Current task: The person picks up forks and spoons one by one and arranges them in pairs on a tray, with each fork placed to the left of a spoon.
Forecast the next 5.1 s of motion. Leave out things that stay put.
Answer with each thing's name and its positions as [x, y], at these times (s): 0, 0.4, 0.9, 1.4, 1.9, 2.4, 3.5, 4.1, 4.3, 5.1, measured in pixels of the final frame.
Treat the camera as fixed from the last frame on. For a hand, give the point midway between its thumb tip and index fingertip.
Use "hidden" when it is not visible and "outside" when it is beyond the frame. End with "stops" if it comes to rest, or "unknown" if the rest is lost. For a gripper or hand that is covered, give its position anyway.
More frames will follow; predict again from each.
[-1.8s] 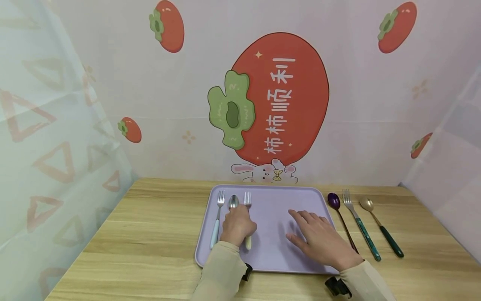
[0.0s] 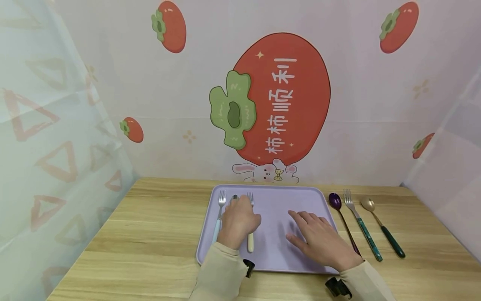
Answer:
left hand: [250, 218] [239, 215] [214, 210] [207, 206] [204, 208] [202, 206] [208, 207] [208, 207] stops
right hand: [285, 225] [286, 225] [285, 225] [285, 227] [287, 225] [287, 223] [306, 203] [342, 198] [347, 197] [346, 210]

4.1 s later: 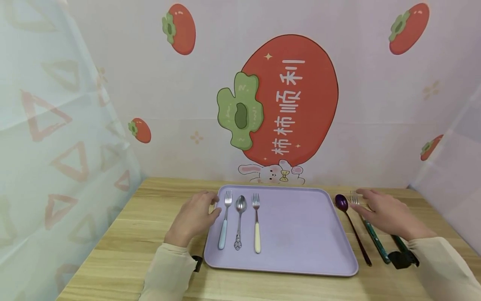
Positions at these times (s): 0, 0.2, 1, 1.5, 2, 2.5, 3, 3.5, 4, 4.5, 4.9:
long purple spoon: [353, 228] [353, 228] [353, 228] [353, 227] [356, 228] [356, 227] [361, 222] [365, 213] [343, 212] [310, 211] [290, 213]
right hand: [350, 199] [354, 199] [353, 212] [353, 224] [353, 223] [352, 223] [355, 216] [360, 209] [338, 208] [303, 206] [285, 209]

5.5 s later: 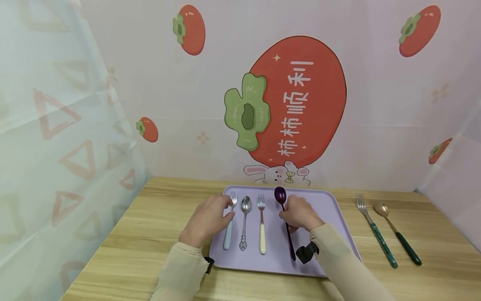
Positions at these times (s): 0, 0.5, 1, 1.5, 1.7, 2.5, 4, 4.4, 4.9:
right hand: [281, 219] [281, 220] [281, 220] [280, 218] [280, 218] [279, 212] [321, 205] [346, 207] [367, 210]

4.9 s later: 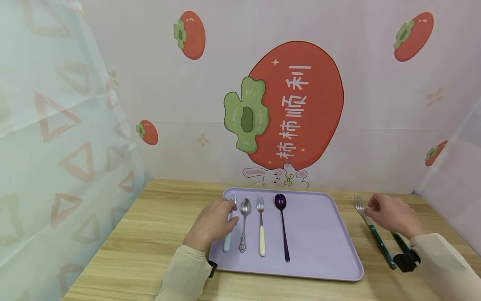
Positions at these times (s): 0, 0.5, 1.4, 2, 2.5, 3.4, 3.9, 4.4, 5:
teal-handled fork: [374, 231] [374, 231] [374, 231] [374, 231] [374, 230] [379, 218] [381, 210] [381, 208] [352, 208]
right hand: [365, 211] [369, 220] [368, 227] [371, 231] [369, 230] [372, 218] [375, 209] [374, 206] [346, 209]

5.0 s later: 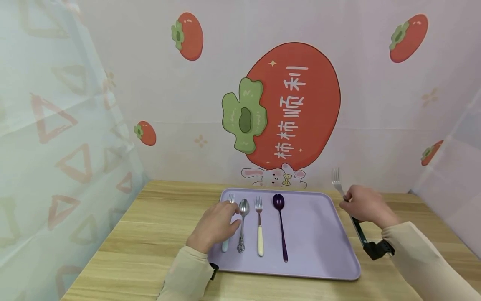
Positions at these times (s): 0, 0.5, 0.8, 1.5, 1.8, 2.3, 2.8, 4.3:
teal-handled fork: [349, 207] [326, 207] [316, 211] [306, 223] [304, 226] stops
right hand: [343, 208] [320, 208] [309, 211] [299, 223] [298, 225] [298, 227] [298, 227] [298, 212]

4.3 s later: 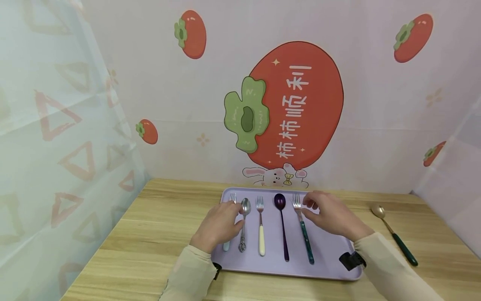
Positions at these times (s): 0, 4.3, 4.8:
gold spoon with dark green handle: [393, 233] hidden [381, 217]

